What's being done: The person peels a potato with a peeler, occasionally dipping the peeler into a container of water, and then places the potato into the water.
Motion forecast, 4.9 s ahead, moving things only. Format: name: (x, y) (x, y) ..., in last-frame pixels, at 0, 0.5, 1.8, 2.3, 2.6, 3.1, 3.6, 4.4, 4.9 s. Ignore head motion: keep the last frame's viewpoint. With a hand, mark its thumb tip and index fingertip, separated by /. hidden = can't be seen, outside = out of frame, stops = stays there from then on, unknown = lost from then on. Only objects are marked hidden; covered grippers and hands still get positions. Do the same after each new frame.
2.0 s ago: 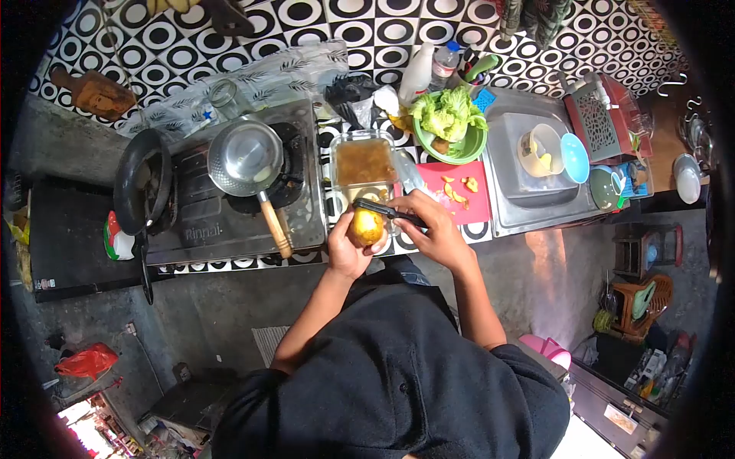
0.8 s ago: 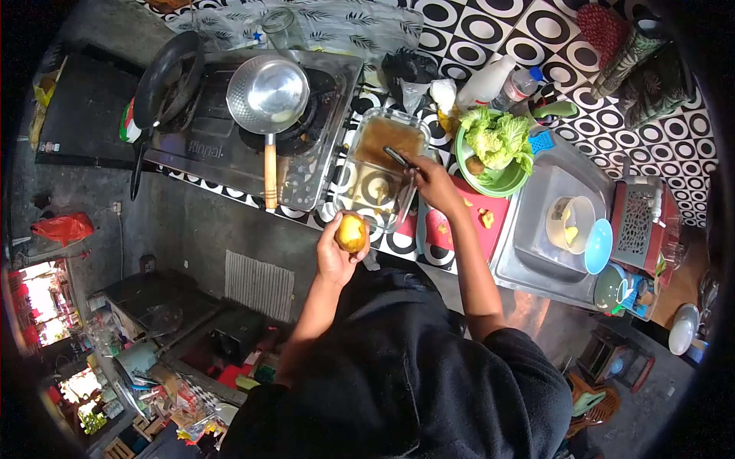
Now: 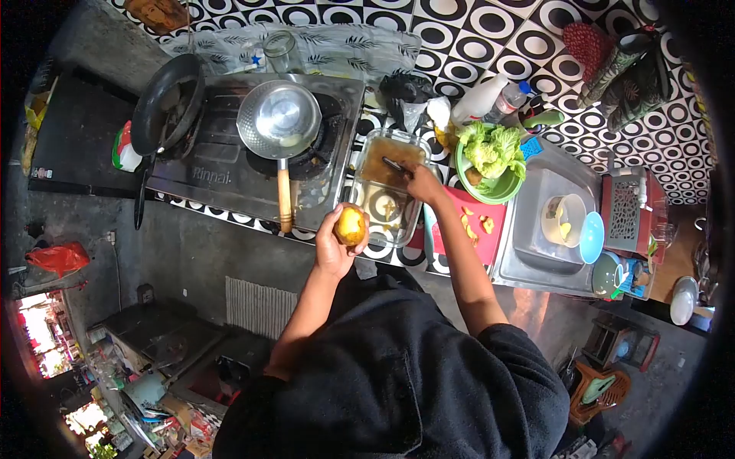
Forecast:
partly peeled yellow potato: (349, 226) (330, 213) (330, 206) (391, 168) (396, 173) (389, 168) (412, 190) (381, 200) (354, 201)
black vegetable peeler: (400, 168) (401, 168) (395, 183) (435, 197) (441, 203) (438, 204) (446, 198) (402, 194) (372, 198)
left hand: (336, 205)/(361, 212) (318, 190)/(341, 201) (317, 189)/(336, 191) (394, 177)/(394, 158) (393, 180)/(398, 161) (398, 158)/(388, 160) (401, 171)/(419, 178) (364, 179)/(389, 181) (336, 183)/(360, 182)
right hand: (406, 177)/(401, 163) (405, 180)/(403, 169) (383, 194)/(384, 187) (433, 208)/(433, 207) (440, 213)/(440, 210) (440, 216)/(436, 207) (447, 216)/(446, 201) (406, 206)/(411, 192) (373, 210)/(382, 195)

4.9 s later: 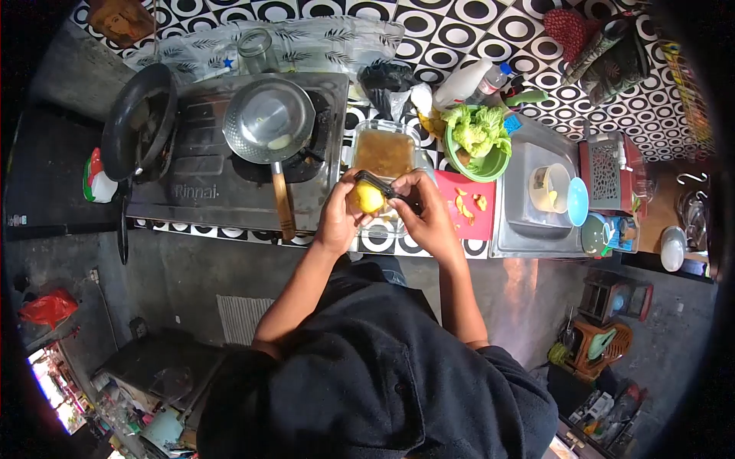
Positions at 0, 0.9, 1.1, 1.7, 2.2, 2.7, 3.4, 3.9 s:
partly peeled yellow potato: (367, 196) (347, 203) (349, 202) (362, 210) (373, 213) (380, 211) (418, 214) (432, 215)
black vegetable peeler: (387, 190) (366, 194) (368, 194) (381, 203) (396, 206) (400, 202) (442, 201) (456, 198)
left hand: (346, 180)/(370, 176) (327, 187)/(346, 184) (328, 187)/(349, 183) (339, 189)/(364, 194) (352, 191)/(379, 195) (361, 191)/(384, 190) (404, 192)/(426, 198) (421, 193)/(439, 203)
right hand: (389, 203)/(397, 187) (374, 209)/(380, 191) (375, 209)/(381, 191) (388, 215)/(395, 199) (403, 220)/(412, 205) (405, 215)/(415, 199) (452, 208)/(457, 195) (461, 207)/(465, 191)

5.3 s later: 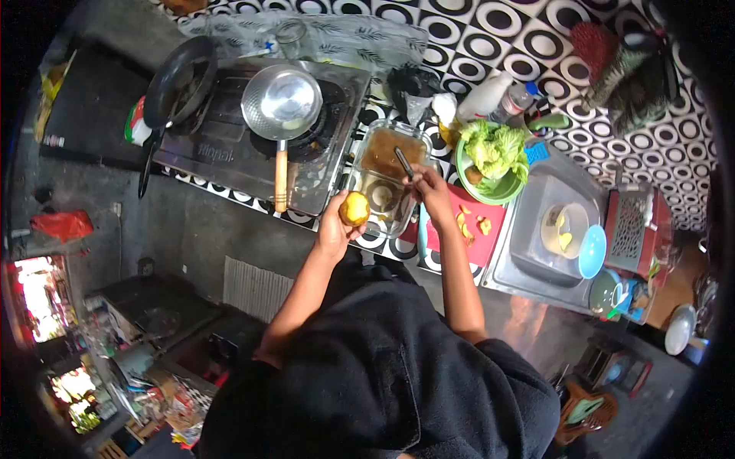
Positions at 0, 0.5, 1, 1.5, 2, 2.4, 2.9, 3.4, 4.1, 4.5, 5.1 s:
partly peeled yellow potato: (354, 209) (361, 192) (336, 178) (326, 180) (331, 189) (327, 192) (328, 192) (322, 194) stops
black vegetable peeler: (407, 168) (379, 192) (367, 189) (348, 197) (353, 204) (349, 205) (347, 202) (340, 198) stops
left hand: (342, 190)/(362, 201) (347, 172)/(373, 175) (317, 180)/(337, 156) (307, 176)/(329, 158) (313, 169)/(337, 165) (309, 168)/(334, 168) (309, 168)/(334, 168) (301, 172)/(326, 170) (298, 184)/(324, 177) (299, 179)/(325, 174) (302, 175)/(326, 174)
right hand: (414, 179)/(409, 169) (382, 211)/(386, 193) (366, 211)/(373, 195) (350, 217)/(358, 196) (356, 223)/(361, 202) (352, 223)/(358, 204) (355, 221)/(355, 203) (351, 219)/(347, 202) stops

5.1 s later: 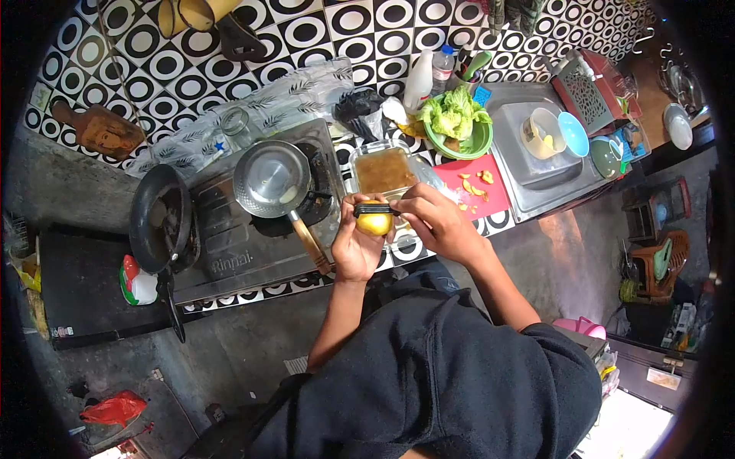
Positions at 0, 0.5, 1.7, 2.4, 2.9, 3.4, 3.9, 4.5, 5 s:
partly peeled yellow potato: (373, 220) (378, 218) (381, 216) (419, 197) (395, 218) (390, 221) (395, 207) (385, 186) (381, 190)
black vegetable peeler: (388, 209) (392, 208) (411, 199) (440, 179) (391, 163) (379, 171) (395, 149) (419, 182) (417, 170)
left hand: (345, 210)/(363, 198) (348, 205)/(370, 198) (357, 201)/(373, 194) (401, 180)/(411, 179) (374, 206)/(384, 205) (369, 211)/(380, 211) (376, 194)/(386, 194) (363, 186)/(378, 171) (366, 183)/(373, 175)
right hand: (407, 217)/(398, 206) (411, 218)/(402, 202) (405, 220)/(404, 199) (436, 192)/(438, 184) (396, 169)/(398, 163) (390, 170)/(386, 166) (398, 156)/(393, 148) (421, 194)/(416, 191) (420, 184)/(410, 172)

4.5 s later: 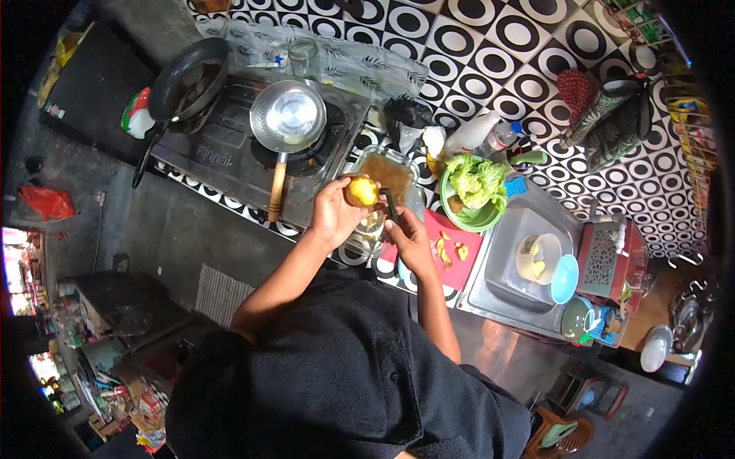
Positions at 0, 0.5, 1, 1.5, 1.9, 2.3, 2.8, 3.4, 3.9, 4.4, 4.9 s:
partly peeled yellow potato: (362, 192) (355, 193) (344, 201) (323, 204) (329, 201) (329, 201) (335, 204) (349, 215) (377, 227) (380, 226) (355, 229)
black vegetable peeler: (393, 210) (397, 200) (373, 212) (336, 209) (339, 204) (341, 207) (362, 215) (418, 231) (399, 225) (406, 226) (378, 224)
left hand: (344, 178)/(366, 176) (346, 177)/(360, 176) (329, 191)/(357, 180) (313, 170)/(337, 189) (318, 168)/(337, 183) (321, 175)/(341, 188) (329, 186)/(349, 192) (345, 201)/(358, 206) (371, 210)/(389, 219) (374, 200)/(395, 215) (351, 201)/(374, 235)
right hand: (386, 221)/(385, 216) (389, 213)/(391, 197) (366, 227)/(371, 211) (335, 221)/(338, 198) (337, 215)/(343, 193) (341, 221)/(349, 196) (360, 231)/(367, 209) (412, 239)/(411, 228) (400, 238)/(402, 223) (409, 236)/(412, 219) (387, 240)/(387, 218)

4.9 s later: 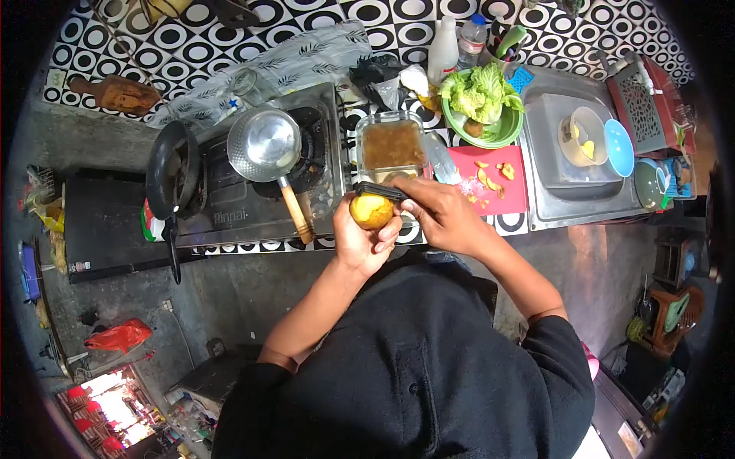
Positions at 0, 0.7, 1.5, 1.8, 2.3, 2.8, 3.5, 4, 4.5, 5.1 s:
partly peeled yellow potato: (371, 210) (385, 222) (386, 223) (384, 220) (388, 222) (381, 223) (333, 215) (311, 214) stops
black vegetable peeler: (388, 193) (402, 202) (404, 202) (403, 200) (402, 202) (396, 203) (341, 196) (317, 197) stops
left hand: (352, 185)/(393, 206) (372, 201)/(407, 217) (377, 198)/(415, 212) (371, 198)/(409, 207) (378, 195)/(416, 212) (371, 194)/(413, 213) (321, 186)/(358, 209) (300, 182)/(334, 209) (300, 182)/(331, 206) (300, 180)/(330, 188)
right hand: (407, 205)/(393, 181) (421, 215)/(406, 190) (425, 214)/(407, 190) (422, 212)/(406, 188) (422, 213)/(405, 191) (415, 213)/(398, 192) (360, 206)/(338, 184) (336, 209)/(315, 185) (343, 210)/(323, 186) (344, 211)/(318, 182)

